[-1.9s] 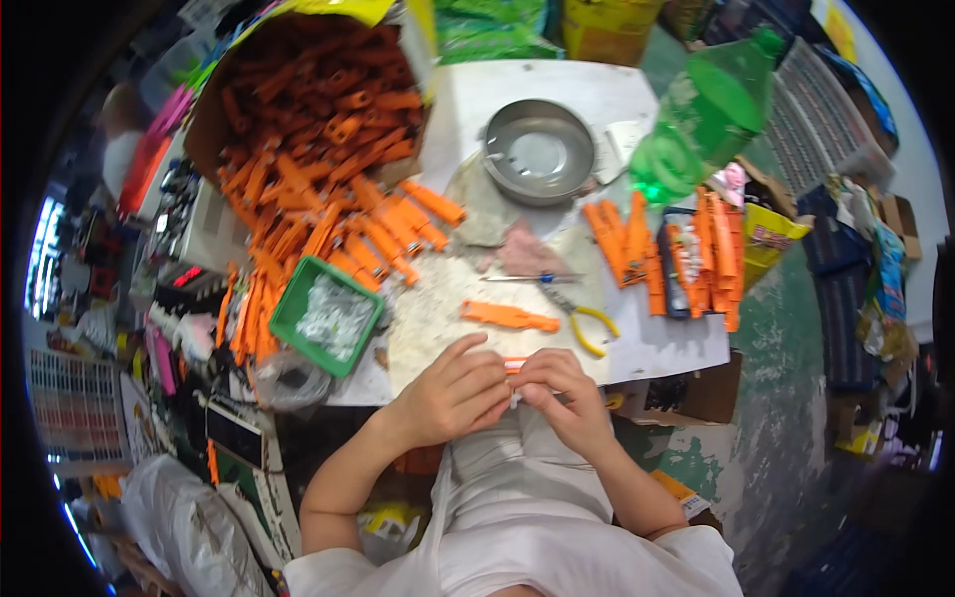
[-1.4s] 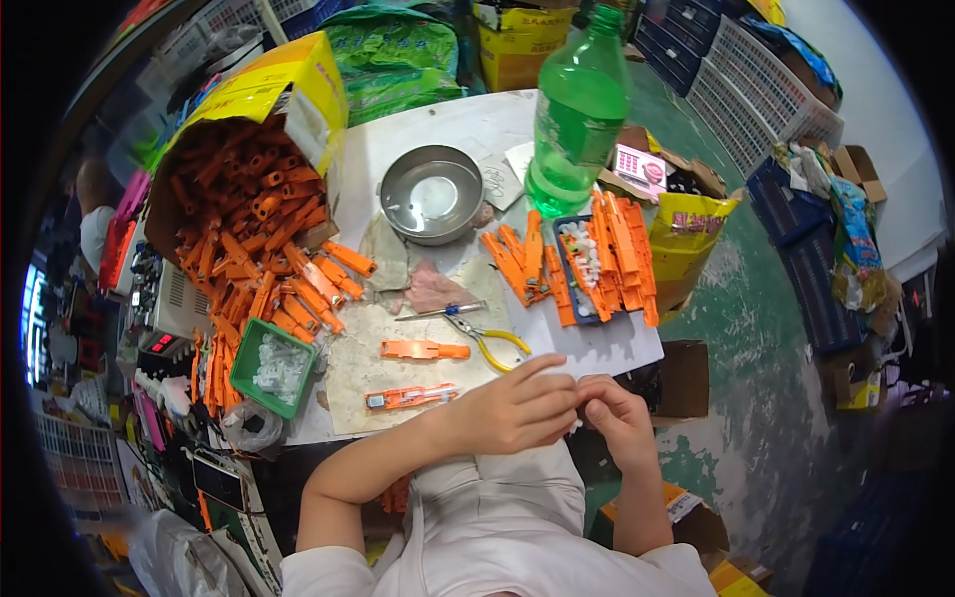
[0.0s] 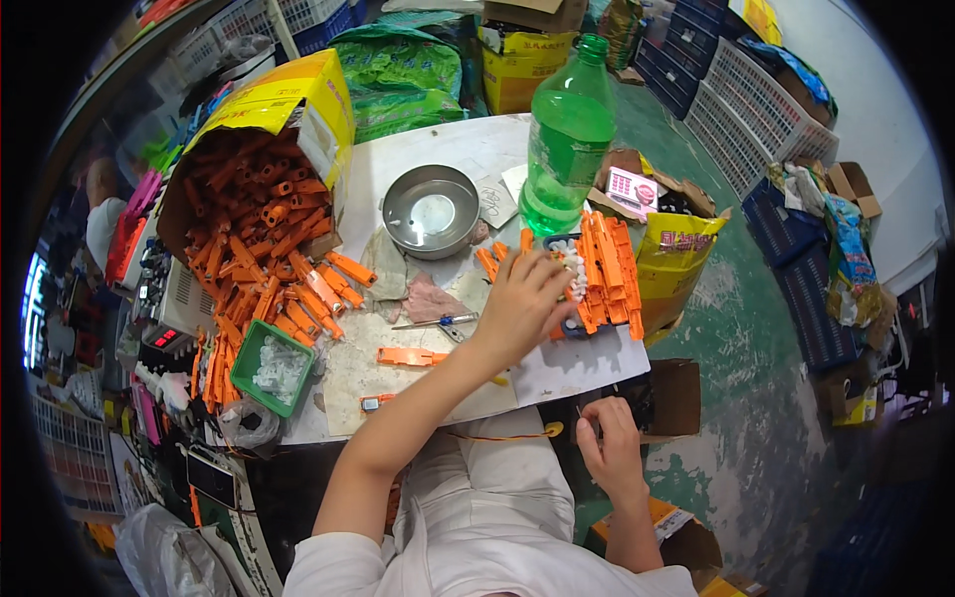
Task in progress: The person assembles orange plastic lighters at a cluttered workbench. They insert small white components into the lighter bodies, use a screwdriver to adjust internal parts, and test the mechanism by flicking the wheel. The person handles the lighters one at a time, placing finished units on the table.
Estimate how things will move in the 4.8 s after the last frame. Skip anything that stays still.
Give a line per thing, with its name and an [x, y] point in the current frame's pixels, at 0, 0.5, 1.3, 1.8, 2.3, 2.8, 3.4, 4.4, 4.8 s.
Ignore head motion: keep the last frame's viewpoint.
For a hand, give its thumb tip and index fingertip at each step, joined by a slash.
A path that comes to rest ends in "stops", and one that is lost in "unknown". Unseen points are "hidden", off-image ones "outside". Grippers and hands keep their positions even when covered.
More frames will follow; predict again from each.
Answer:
twisted test wire with yellow plug: [515, 436] [454, 449] [428, 449] [426, 447] [426, 445] hidden hidden [429, 443] [429, 443]
small white plastic component: hidden hidden hidden hidden hidden hidden [329, 427] [396, 405] hidden
left hand: [570, 307]/[569, 277] [431, 431]/[420, 412] [293, 374]/[290, 361] [289, 383]/[282, 376] [300, 386]/[296, 382] [285, 395]/[277, 388] [326, 433]/[317, 426] [391, 410]/[400, 406] [347, 409]/[337, 396]
right hand: [583, 422]/[589, 418] [469, 433]/[468, 425] [448, 425]/[451, 423] [440, 427]/[446, 424] [442, 434]/[448, 429] [382, 413]/[386, 407] [353, 423]/[331, 415] [404, 416]/[401, 399] [445, 405]/[447, 396]

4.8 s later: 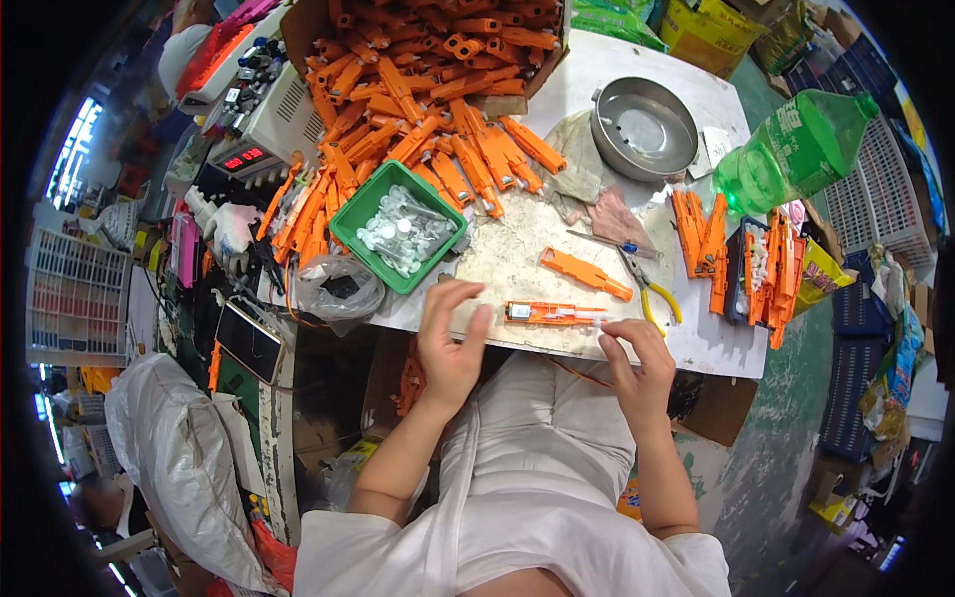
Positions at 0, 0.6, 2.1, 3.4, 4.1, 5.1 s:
small white plastic component: hidden hidden hidden hidden [482, 321] [541, 349]
left hand: [485, 306]/[476, 287] [507, 383]/[502, 371] [402, 248]/[396, 240] [393, 248]/[387, 245] [469, 324]/[479, 324] [530, 343]/[544, 339]
right hand: [604, 338]/[610, 329] [609, 364]/[611, 362] [558, 360]/[561, 357] [483, 226]/[476, 216] [519, 291]/[518, 279] [552, 357]/[562, 344]

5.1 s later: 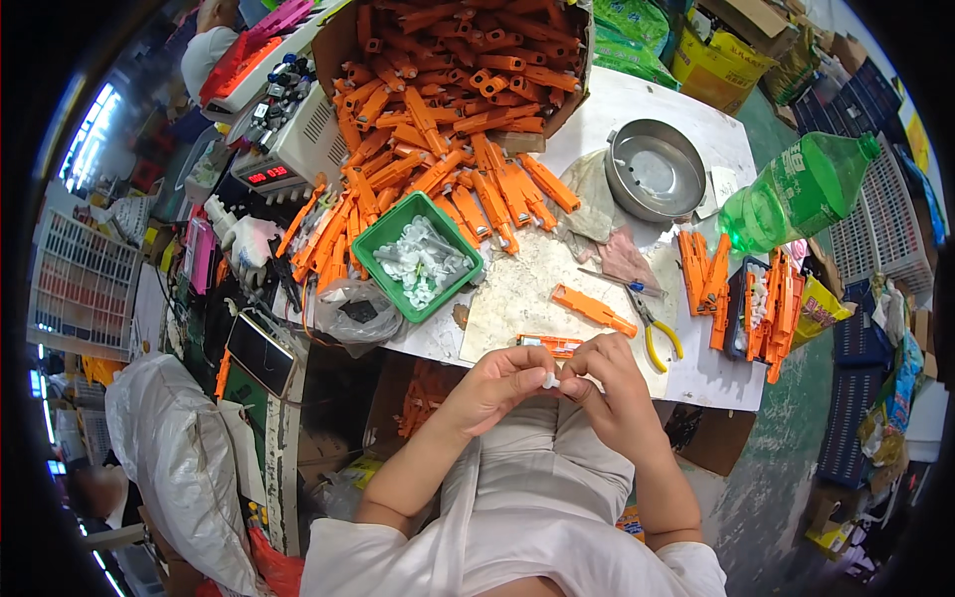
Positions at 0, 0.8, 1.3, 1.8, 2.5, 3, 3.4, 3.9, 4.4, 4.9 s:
orange lighter cover shell: [594, 310] [594, 310] [594, 310] [594, 310] [594, 310] [587, 305] [555, 335] [552, 332] [565, 326] [550, 331]
left hand: [541, 374]/[553, 371] [550, 380]/[554, 371] [516, 363]/[514, 344] [541, 388]/[546, 356] [545, 388]/[548, 355] [518, 366]/[515, 329] [522, 365]/[516, 315] [531, 360]/[530, 339] [528, 366]/[532, 348] [528, 358]/[530, 344]
right hand: [561, 388]/[571, 376] [566, 383]/[575, 367] [561, 350]/[566, 342] [558, 346]/[560, 338] [558, 344]/[558, 334] [596, 318]/[600, 299] [572, 358]/[568, 330] [563, 366]/[559, 340] [611, 365]/[617, 354] [557, 365]/[578, 346]

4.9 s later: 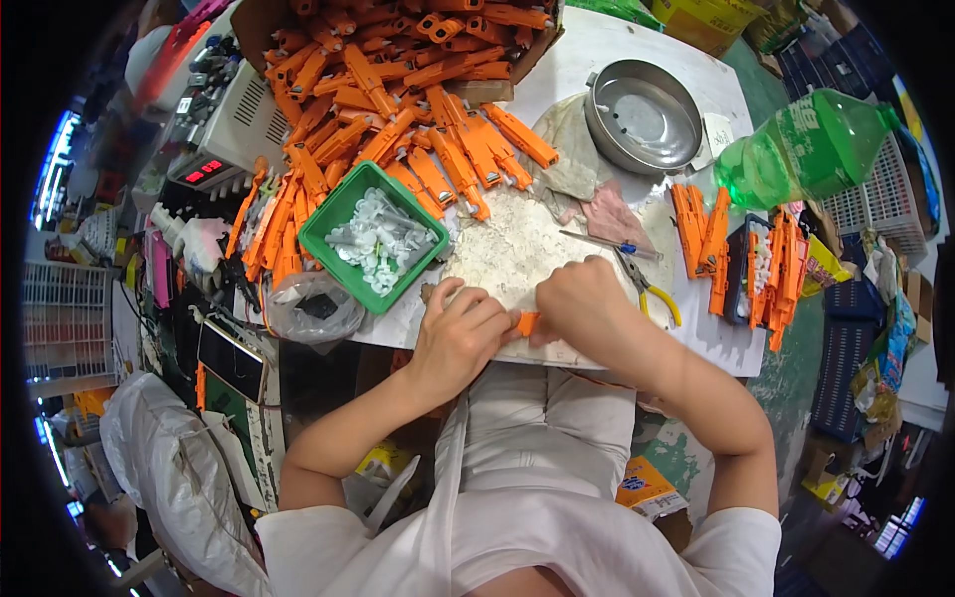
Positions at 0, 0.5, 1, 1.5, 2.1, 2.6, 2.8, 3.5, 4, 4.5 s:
orange lighter body: [530, 325] [540, 325] [547, 318] [541, 315] [597, 389] [607, 392] [589, 402] [562, 362] [569, 353] [594, 328]
orange lighter cover shell: [530, 321] [540, 321] [549, 314] [543, 312] [599, 391] [609, 395] [591, 405] [565, 362] [572, 353] [599, 329]
twisted test wire with yellow plug: [597, 382] [597, 382] [597, 382] [597, 382] [597, 382] [597, 382] [597, 382] [597, 382] [608, 378] [630, 419]
left hand: [509, 336]/[510, 321] [513, 334]/[511, 318] [511, 328]/[509, 312] [509, 325]/[514, 304] [575, 405]/[576, 377] [606, 419]/[601, 387] [597, 409]/[600, 396] [549, 384]/[587, 355] [557, 375]/[591, 350] [597, 352]/[598, 320]
right hand: [541, 340]/[564, 319] [552, 323]/[562, 299] [586, 330]/[617, 311] [587, 322]/[599, 302] [634, 409]/[619, 381] [644, 389]/[621, 375] [623, 390]/[601, 376] [677, 378]/[663, 375] [656, 357]/[652, 351] [584, 395]/[615, 372]

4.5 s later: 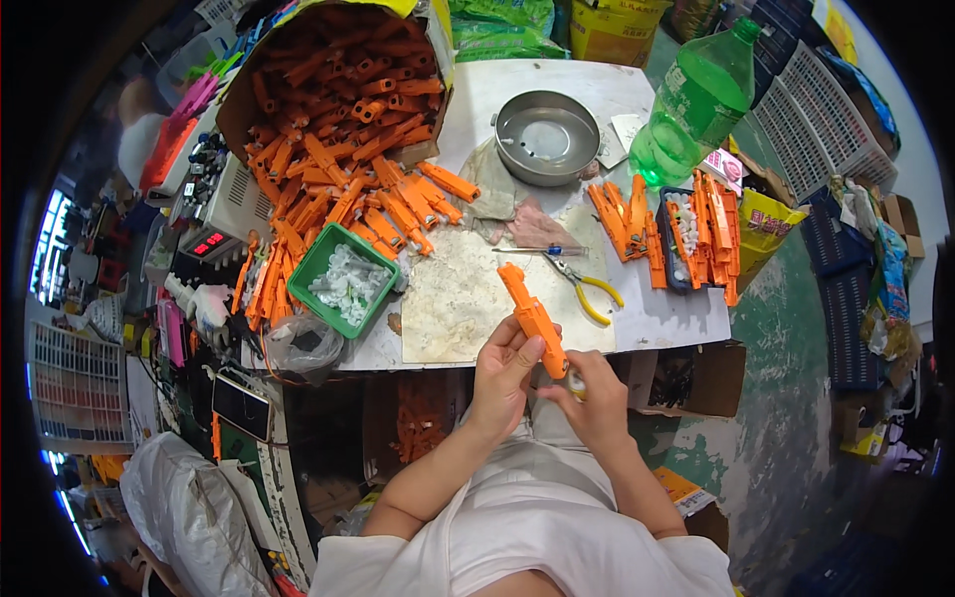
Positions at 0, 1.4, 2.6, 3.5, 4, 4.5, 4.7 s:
orange lighter body: [534, 321] [518, 280] [503, 280] [525, 328] [524, 327] [517, 348] [540, 360]
orange lighter cover shell: [534, 318] [517, 277] [503, 278] [525, 327] [524, 326] [517, 347] [540, 359]
twisted test wire with yellow plug: [573, 385] hidden [556, 408] [550, 381] [551, 380] [578, 392] [578, 392]
left hand: [533, 336]/[536, 313] [532, 298]/[500, 263] [520, 300]/[508, 262] [538, 348]/[532, 312] [535, 345]/[530, 311] [511, 364]/[532, 335] [537, 378]/[555, 348]
right hand: [543, 385]/[566, 358] [529, 325]/[542, 317] [556, 374]/[576, 364] [527, 378]/[550, 372] [524, 378]/[547, 368] [631, 370]/[636, 365] [585, 289]/[591, 276]

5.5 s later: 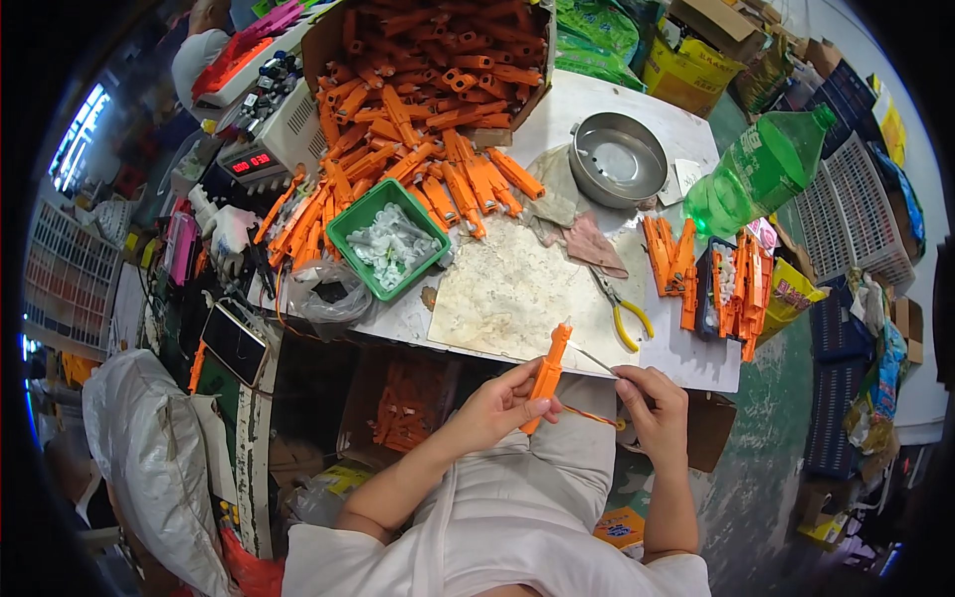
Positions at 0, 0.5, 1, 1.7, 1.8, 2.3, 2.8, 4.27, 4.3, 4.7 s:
orange lighter body: [546, 379] [541, 395] [547, 386] [549, 384] [545, 375] [544, 378] [544, 385] [524, 374] stops
orange lighter cover shell: [546, 378] [541, 393] [547, 384] [549, 383] [545, 373] [545, 376] [544, 384] [522, 373] stops
small blue-handled screwdriver: [609, 370] [602, 385] [604, 405] [595, 416] [591, 425] [579, 428] [580, 433] [594, 389] stops
left hand: [547, 403]/[554, 362] [540, 417]/[558, 383] [546, 410]/[560, 370] [547, 409]/[559, 369] [546, 398]/[555, 359] [542, 399]/[552, 362] [542, 404]/[553, 371] [519, 395]/[525, 356] stops
right hand: [616, 385]/[618, 371] [612, 400]/[611, 382] [612, 413]/[604, 406] [605, 434]/[603, 416] [599, 438]/[597, 420] [592, 436]/[584, 426] [592, 438]/[582, 429] [599, 408]/[603, 387] stops

